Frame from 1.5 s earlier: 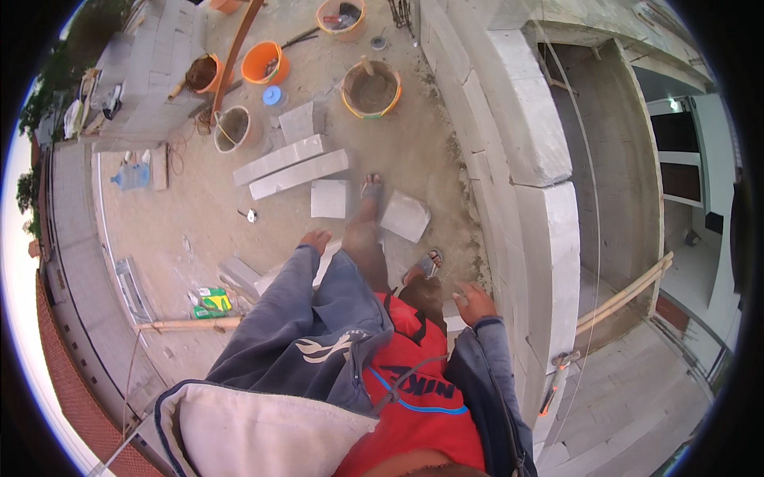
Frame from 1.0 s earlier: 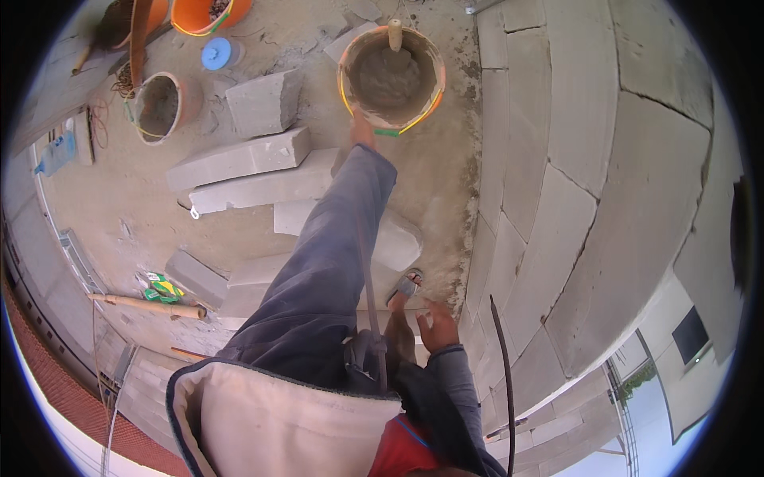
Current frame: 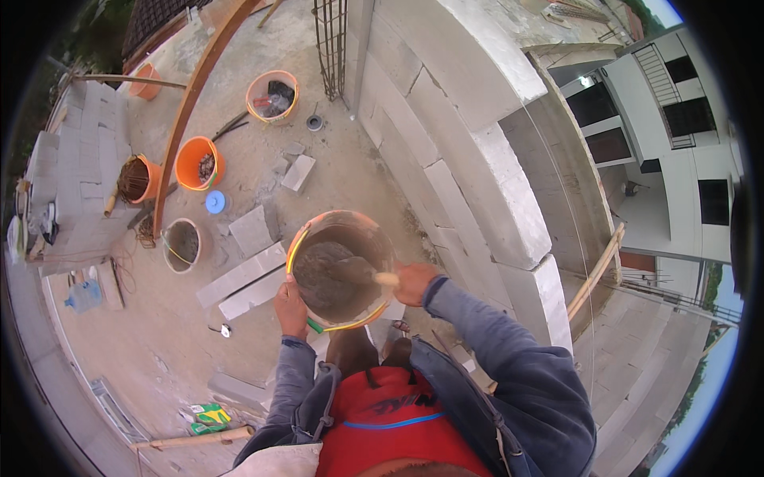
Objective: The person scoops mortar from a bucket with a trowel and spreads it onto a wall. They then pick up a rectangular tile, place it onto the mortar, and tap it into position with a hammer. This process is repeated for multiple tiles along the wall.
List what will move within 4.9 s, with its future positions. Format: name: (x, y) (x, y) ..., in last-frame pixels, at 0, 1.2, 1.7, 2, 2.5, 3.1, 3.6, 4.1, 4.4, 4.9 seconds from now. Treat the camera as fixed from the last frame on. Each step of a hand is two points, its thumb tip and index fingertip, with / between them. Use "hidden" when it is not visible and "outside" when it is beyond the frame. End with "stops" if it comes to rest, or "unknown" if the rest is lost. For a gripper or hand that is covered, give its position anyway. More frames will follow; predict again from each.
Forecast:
orange mortar bucket with yellow handle: (340, 270) (466, 354) (516, 362) (502, 337) (434, 253) (380, 255) (416, 263) (446, 231) (467, 220) (423, 189)
trowel with wooden handle: (368, 275) (422, 279) (446, 321) (429, 320) (503, 191) (512, 204) (502, 227) (449, 282) (397, 254) (383, 245)
left hand: (286, 275)/(300, 284) (419, 323)/(388, 342) (518, 337)/(476, 343) (493, 286)/(458, 298) (371, 212)/(358, 240) (311, 214)/(306, 244) (335, 216)/(333, 242) (398, 181)/(373, 206) (437, 184)/(393, 198) (368, 141)/(355, 173)
right hand: (400, 286)/(397, 271) (463, 345)/(463, 321) (477, 387)/(480, 365) (472, 365)/(459, 351) (527, 231)/(528, 217) (528, 258)/(539, 232) (514, 280)/(518, 253) (465, 326)/(477, 302) (413, 294)/(425, 267) (432, 275)/(410, 256)

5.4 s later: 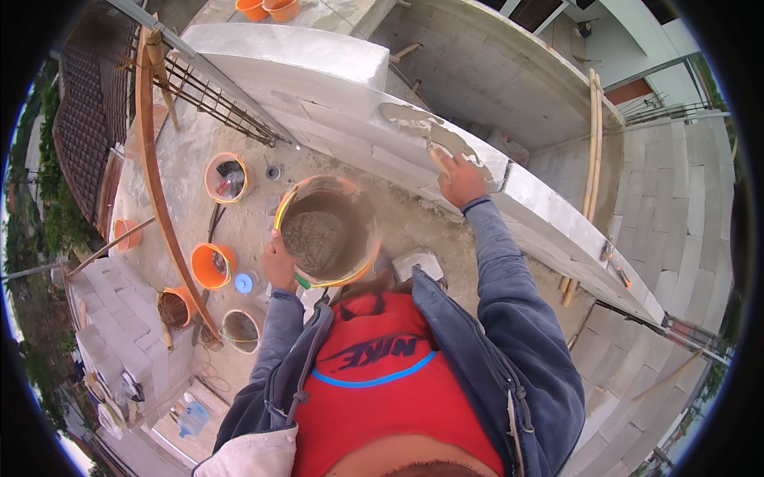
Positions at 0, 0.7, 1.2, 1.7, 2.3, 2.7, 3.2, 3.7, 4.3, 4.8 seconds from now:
orange mortar bucket with yellow handle: (327, 231) (321, 247) (430, 248) (515, 281) (452, 262) (399, 270) (422, 259) (526, 275) (528, 282) (443, 279)
trowel with wooden handle: (430, 142) (450, 177) (468, 230) (462, 276) (474, 219) (482, 178) (495, 211) (482, 257) (473, 289) (507, 188)
left hand: (272, 230)/(288, 249) (265, 254)/(284, 265) (389, 237)/(380, 261) (502, 268)/(473, 287) (406, 258)/(404, 274) (354, 271)/(359, 294) (373, 265)/(378, 284) (508, 268)/(486, 290) (516, 272)/(493, 287) (395, 286)/(400, 302)
right hand: (444, 177)/(437, 149) (465, 213)/(461, 191) (501, 281)/(502, 259) (492, 320)/(489, 299) (514, 268)/(503, 249) (517, 221)/(513, 199) (514, 251)/(518, 233) (519, 301)/(518, 283) (519, 323)/(504, 315) (538, 236)/(542, 215)

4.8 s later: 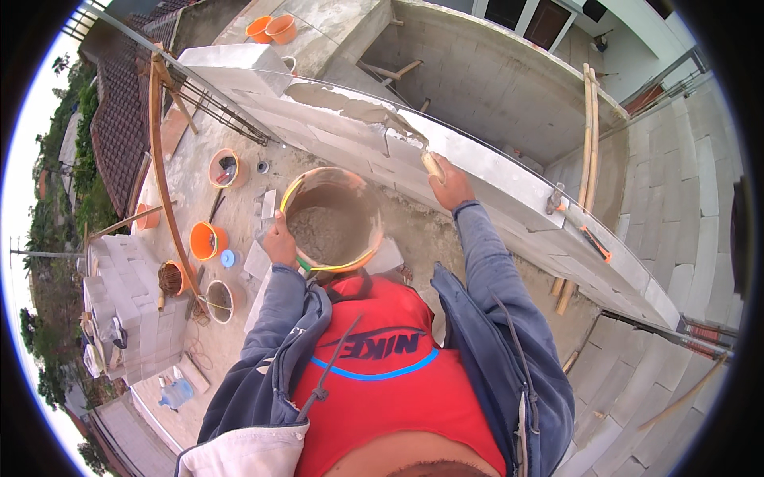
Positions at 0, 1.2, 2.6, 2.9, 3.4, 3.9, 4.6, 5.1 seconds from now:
orange mortar bucket with yellow handle: (331, 219) (365, 205) (209, 230) (212, 244) (265, 209) (317, 204) (319, 210) (319, 210)
trowel with wooden handle: (421, 147) (393, 207) (317, 116) (304, 141) (331, 176) (321, 193) stops
left hand: (276, 213)/(290, 235) (313, 186)/(311, 213) (177, 247)/(187, 251) (179, 255)/(190, 261) (237, 219)/(249, 225) (297, 209)/(305, 217) (307, 289)/(309, 297) (344, 353)/(358, 381)
right hand: (434, 176)/(434, 153) (410, 249)/(406, 225) (273, 117)/(288, 110) (258, 132)/(274, 126) (281, 179)/(294, 169) (344, 242)/(350, 241) (416, 282)/(424, 286) (415, 221)/(413, 215)

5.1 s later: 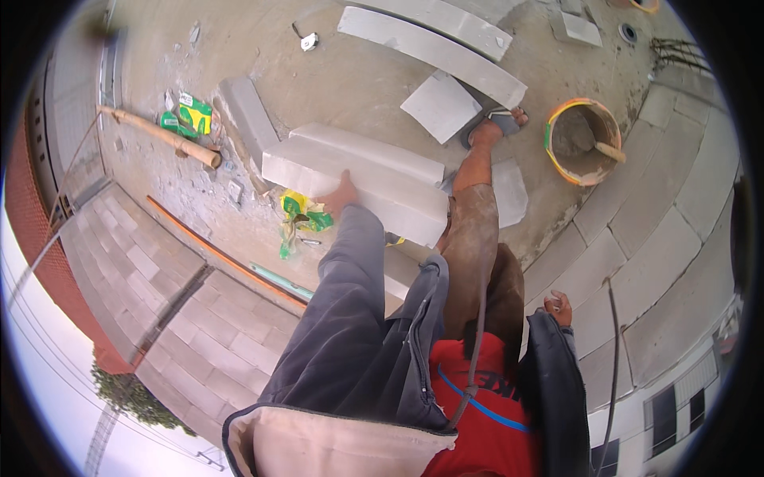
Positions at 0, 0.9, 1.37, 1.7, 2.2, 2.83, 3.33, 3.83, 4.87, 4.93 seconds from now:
large rectangular white concrete block: (356, 191) (363, 137) hidden hidden (558, 321) (507, 380) outside (653, 460) (679, 414) (679, 413)
left hand: (351, 174)/(311, 204) (369, 229)/(281, 148) unknown
right hand: (544, 299)/(550, 291) (466, 131)/(441, 130) (698, 274)/(662, 149) unknown

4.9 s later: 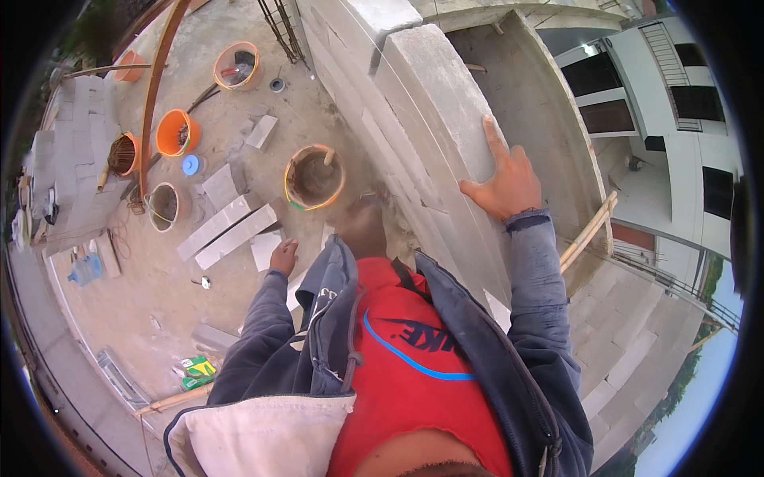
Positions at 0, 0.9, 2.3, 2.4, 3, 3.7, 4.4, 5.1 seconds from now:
large rectangular white concrete block: (460, 149) (455, 156) (479, 180) (488, 190) (457, 169) (454, 162) (462, 168) (428, 140)
left hand: (295, 241)/(293, 239) (292, 290)/(287, 285) (308, 184)/(301, 173) (313, 168)/(305, 156) (398, 6)/outside unknown
right hand: (468, 185)/(488, 119) (464, 168)/(475, 108) (494, 227)/(528, 187) (507, 252)/(537, 218) (466, 278)/(496, 263) (475, 270)/(492, 257) (475, 273)/(497, 259) (505, 361)/(515, 354)

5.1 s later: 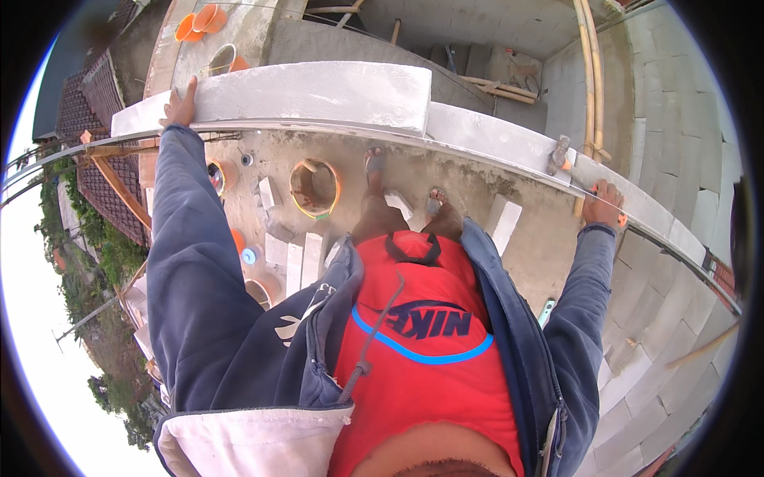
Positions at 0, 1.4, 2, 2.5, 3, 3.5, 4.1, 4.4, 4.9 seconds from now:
large rectangular white concrete block: (313, 95) (289, 103) (250, 97) stops
hammer with orange and black handle: (585, 182) (433, 150) (163, 95) (162, 97) (161, 103) (159, 98) (163, 102) (220, 41) (180, 53)
left hand: (195, 82)/(173, 88) (274, 72)/(250, 55) (287, 78)/(265, 55) (285, 80)/(260, 55) (287, 80)/(260, 55) (287, 80)/(255, 54) (285, 80)/(254, 55) (287, 80)/(270, 66) (285, 80)/(268, 67)
right hand: (593, 199)/(597, 183) (473, 179)/(468, 147) (202, 74)/(182, 72) (203, 80)/(182, 81) (198, 80)/(181, 80) (198, 83)/(178, 84) (201, 78)/(184, 75) (241, 38)/(240, 32) (272, 66)/(271, 63)

